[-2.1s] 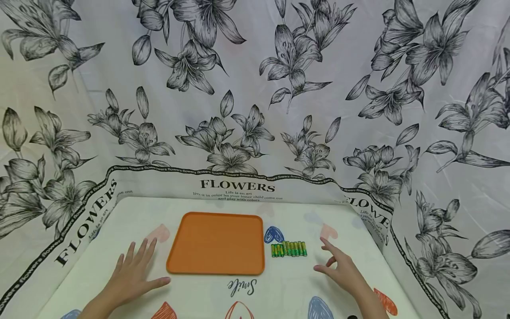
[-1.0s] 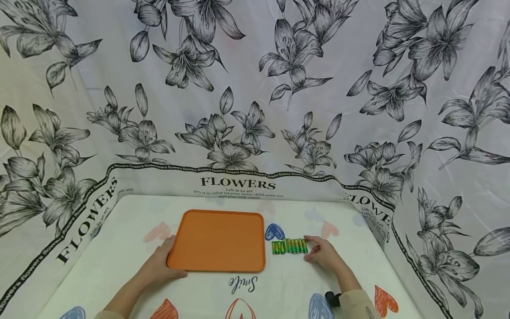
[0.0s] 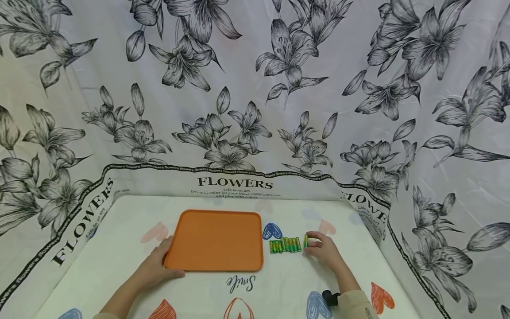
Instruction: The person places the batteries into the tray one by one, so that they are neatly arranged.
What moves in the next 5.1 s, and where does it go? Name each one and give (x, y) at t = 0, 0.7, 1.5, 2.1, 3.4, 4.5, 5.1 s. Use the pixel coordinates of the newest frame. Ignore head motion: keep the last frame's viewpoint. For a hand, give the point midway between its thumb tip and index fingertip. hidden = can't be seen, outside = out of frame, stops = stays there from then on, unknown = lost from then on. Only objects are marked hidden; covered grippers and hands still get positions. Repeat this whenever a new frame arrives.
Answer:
green and yellow battery: (306, 241) (300, 234) (281, 234) (264, 231) (234, 233) (203, 236) (199, 244)
right hand: (301, 243) (293, 236) (273, 235) (257, 233) (227, 235) (194, 239) (190, 247)

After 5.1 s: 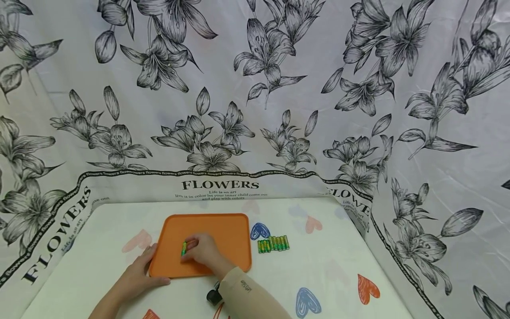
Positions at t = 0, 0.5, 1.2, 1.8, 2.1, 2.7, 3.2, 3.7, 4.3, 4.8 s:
right hand: (175, 253) (175, 256) (179, 250) (187, 238) (190, 234) (205, 231) (221, 234) (235, 233) (258, 237) (274, 241)

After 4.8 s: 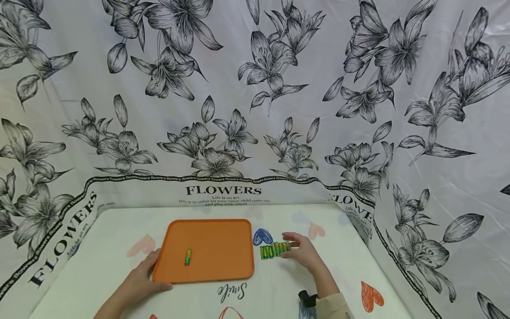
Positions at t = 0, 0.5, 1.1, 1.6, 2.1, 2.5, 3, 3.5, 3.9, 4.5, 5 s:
green and yellow battery: (288, 247) (288, 247) (289, 248) (291, 248) (289, 240) (282, 236) (270, 233) (259, 232) (247, 233) (225, 238) (214, 242)
right hand: (277, 246) (285, 249) (283, 251) (286, 250) (284, 244) (276, 239) (264, 236) (252, 234) (240, 235) (217, 240) (206, 246)

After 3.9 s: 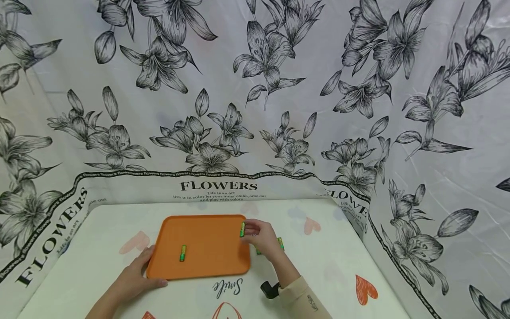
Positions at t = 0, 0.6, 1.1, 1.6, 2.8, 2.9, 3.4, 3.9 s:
green and yellow battery: (243, 229) (220, 234) (209, 239) (197, 245) (187, 252) stops
right hand: (236, 231) (213, 237) (201, 242) (189, 249) (178, 257) (178, 257) (178, 256) (183, 252)

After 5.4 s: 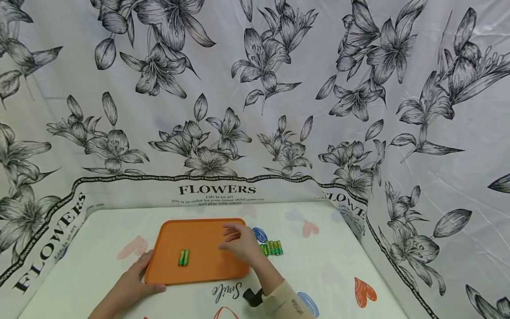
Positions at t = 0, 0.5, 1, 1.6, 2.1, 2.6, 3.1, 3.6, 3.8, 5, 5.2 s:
green and yellow battery: (280, 247) (280, 247) (280, 247) (280, 247) (280, 247) (280, 247) (281, 248) (282, 244) (279, 242) (256, 235) (250, 234)
right hand: (213, 237) (231, 232) (247, 233) (265, 238) (273, 245) (275, 250) (274, 252) (276, 246) (274, 244) (249, 236) (243, 236)

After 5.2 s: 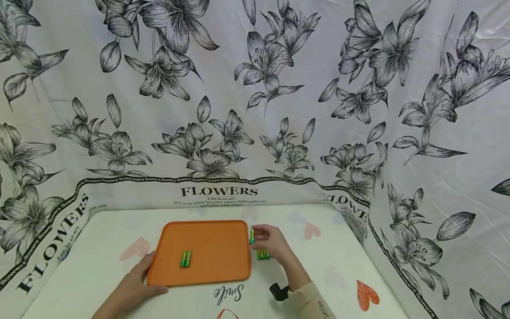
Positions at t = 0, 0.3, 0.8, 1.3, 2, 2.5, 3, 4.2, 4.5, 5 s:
green and yellow battery: (253, 236) (245, 235) (237, 233) (224, 236) (208, 242) (198, 248) (192, 256) stops
right hand: (245, 238) (238, 238) (229, 236) (216, 239) (200, 245) (189, 252) (182, 261) (181, 263) (183, 260) (189, 249)

